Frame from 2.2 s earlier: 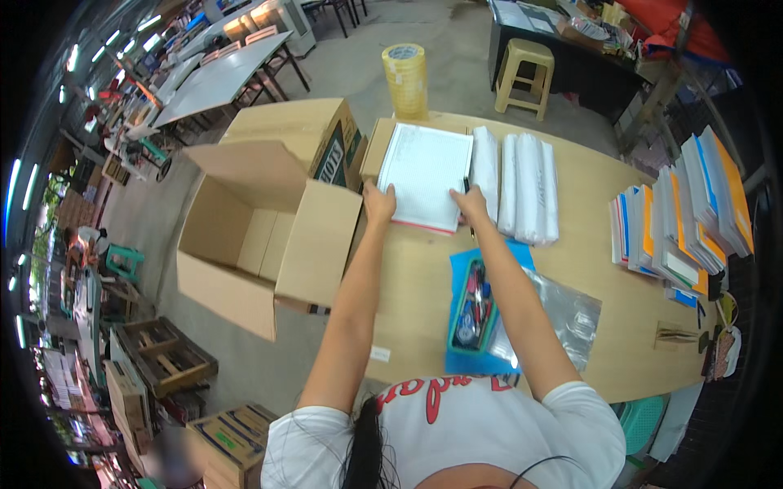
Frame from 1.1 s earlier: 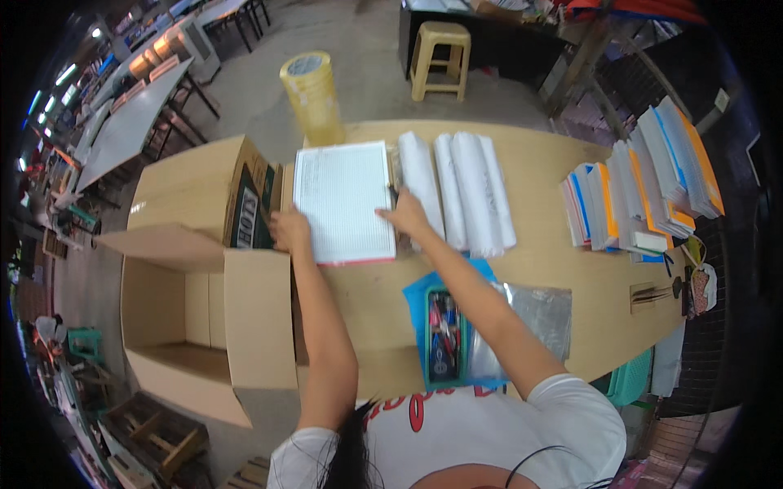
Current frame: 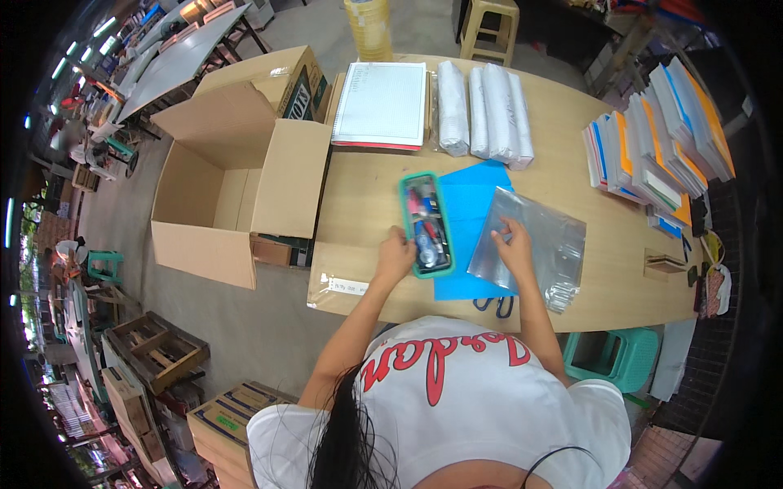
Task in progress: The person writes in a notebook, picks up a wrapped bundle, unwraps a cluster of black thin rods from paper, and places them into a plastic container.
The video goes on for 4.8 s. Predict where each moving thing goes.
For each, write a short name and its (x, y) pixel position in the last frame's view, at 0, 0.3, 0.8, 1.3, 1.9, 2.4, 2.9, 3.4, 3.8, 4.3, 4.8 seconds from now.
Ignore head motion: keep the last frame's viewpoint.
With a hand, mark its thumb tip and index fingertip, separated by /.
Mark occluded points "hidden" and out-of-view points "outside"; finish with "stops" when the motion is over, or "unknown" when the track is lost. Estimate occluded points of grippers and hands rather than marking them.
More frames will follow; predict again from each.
black pen: (504, 232) (534, 246) (537, 252) (424, 202) (430, 243) (352, 344) (297, 459) (325, 407) (320, 397) (353, 339) (442, 226)
green plastic basket of stationery: (426, 225) (372, 193) (382, 181) (382, 179) (394, 263) (367, 367) (322, 486) outside outside outside hidden
left hand: (413, 240)/(403, 235) (377, 207)/(368, 209) (385, 192)/(376, 197) (384, 191)/(374, 195) (389, 285)/(383, 288) (379, 379)/(371, 384) (337, 488)/outside outside outside outside (297, 417)/(277, 410)
right hand: (494, 235)/(502, 219) (525, 245)/(532, 236) (529, 250)/(533, 241) (416, 204)/(414, 195) (420, 249)/(418, 237) (352, 353)/(341, 338) (280, 459)/(276, 457) (306, 407)/(305, 403) (303, 396)/(303, 392) (359, 348)/(357, 336) (440, 247)/(439, 225)

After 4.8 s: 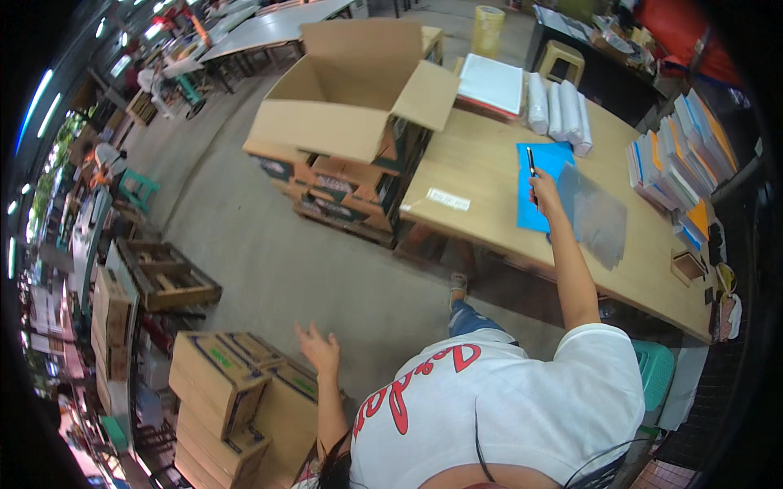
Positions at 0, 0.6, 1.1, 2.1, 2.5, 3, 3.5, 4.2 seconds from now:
black pen: (532, 166) (486, 77) (484, 88) (484, 85) (493, 92) (484, 88) (487, 91) (559, 89)
left hand: (331, 337)/(312, 322) (455, 198)/(457, 182) (469, 173)/(475, 159) (471, 180)/(477, 158) (470, 198)/(472, 175) (467, 209)/(464, 178) (472, 217)/(463, 178) (478, 96)/(466, 82)
right hand: (529, 181)/(529, 168) (499, 86)/(490, 78) (491, 97)/(489, 83) (491, 92)/(493, 85) (501, 96)/(503, 92) (494, 94)/(496, 88) (497, 97)/(499, 93) (568, 82)/(546, 82)

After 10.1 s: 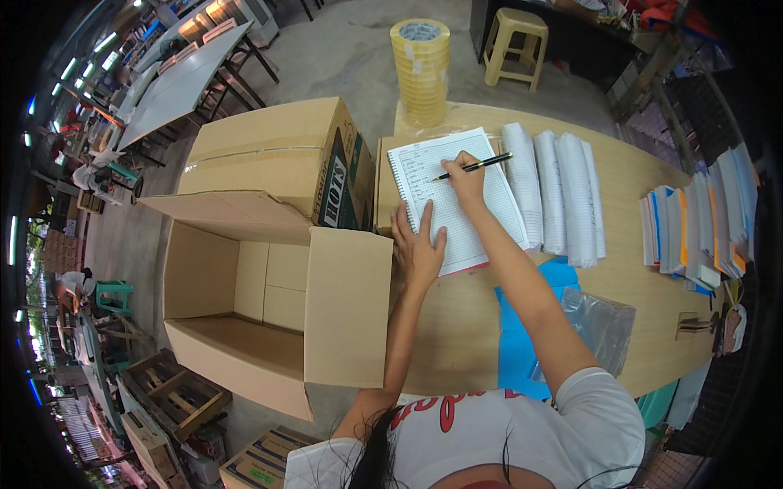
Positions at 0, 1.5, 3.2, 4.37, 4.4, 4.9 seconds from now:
black pen: (473, 166) (476, 298) stops
stack of clear plastic sheets: (586, 336) (596, 358) (598, 363) (411, 378) (405, 382) (435, 379)
left hand: (443, 232)/(429, 206) (519, 372)/(515, 351) (549, 362)/(548, 345) (377, 392)/(358, 375) (371, 390)/(350, 374) (511, 360)/(496, 335)
right hand: (445, 162)/(457, 173) (594, 367)/(606, 364) (609, 425)/(614, 426) (491, 363)/(491, 350) (494, 352)/(496, 341) (558, 317)/(573, 303)

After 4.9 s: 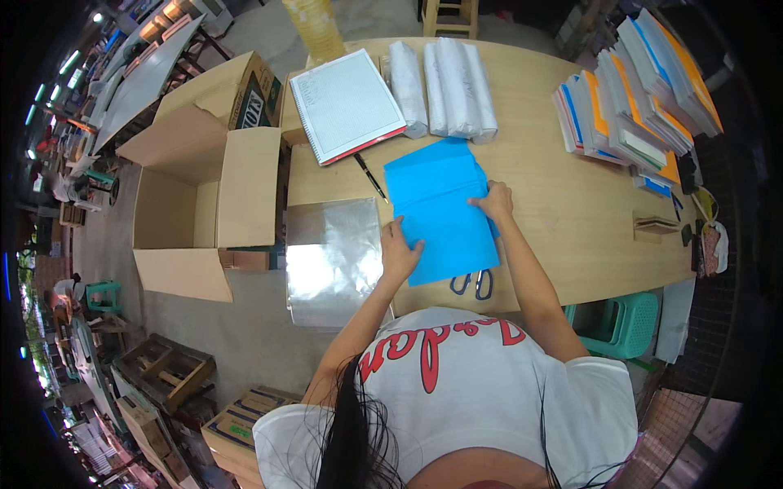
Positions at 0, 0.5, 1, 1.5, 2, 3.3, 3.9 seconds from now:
blue plastic sheets: (440, 213) (486, 205) (559, 248) (651, 326) (687, 278) (688, 240) (690, 246)
left hand: (420, 242)/(398, 217) (446, 222)/(435, 200) (530, 238)/(531, 206) (629, 317)/(655, 304) (669, 276)/(685, 261) (687, 249)/(679, 233) (647, 228)/(652, 212)
right hand: (471, 204)/(489, 191) (510, 213)/(515, 199) (572, 258)/(582, 245) (640, 341)/(644, 332) (672, 270)/(679, 269) (692, 253)/(697, 247) (652, 232)/(655, 215)

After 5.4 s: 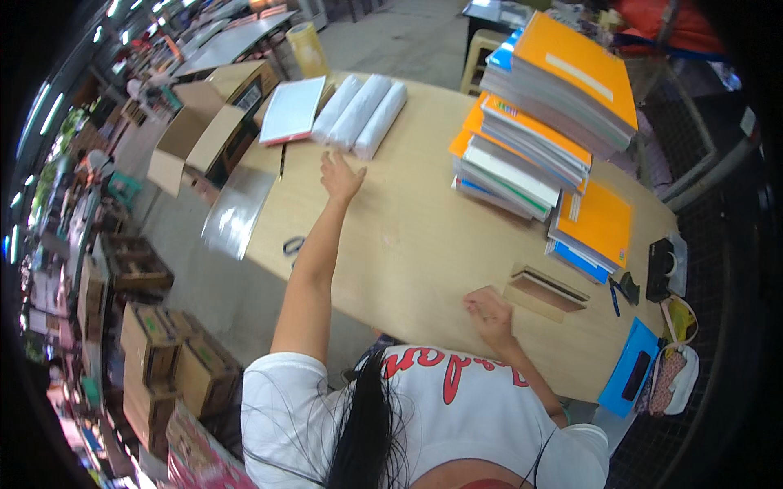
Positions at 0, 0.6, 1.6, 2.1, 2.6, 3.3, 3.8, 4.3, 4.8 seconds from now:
paper-wrapped bundle of black rods: (360, 111) (356, 114) (421, 273) (432, 287) (440, 294) (437, 282) (433, 281) (447, 298) (437, 287)
left hand: (364, 170)/(339, 147) (359, 131)/(342, 130) (408, 240)/(409, 220) (413, 240)/(409, 231) (428, 233)/(433, 225) (431, 207)/(432, 205) (381, 147)/(385, 145) (443, 245)/(448, 245) (411, 229)/(424, 231)
right hand: (469, 304)/(470, 301) (418, 272)/(421, 264) (411, 275)/(436, 235) (421, 286)/(445, 248) (428, 287)/(456, 254) (427, 283)/(454, 246) (430, 310)/(439, 262) (452, 321)/(443, 266) (416, 302)/(451, 258)

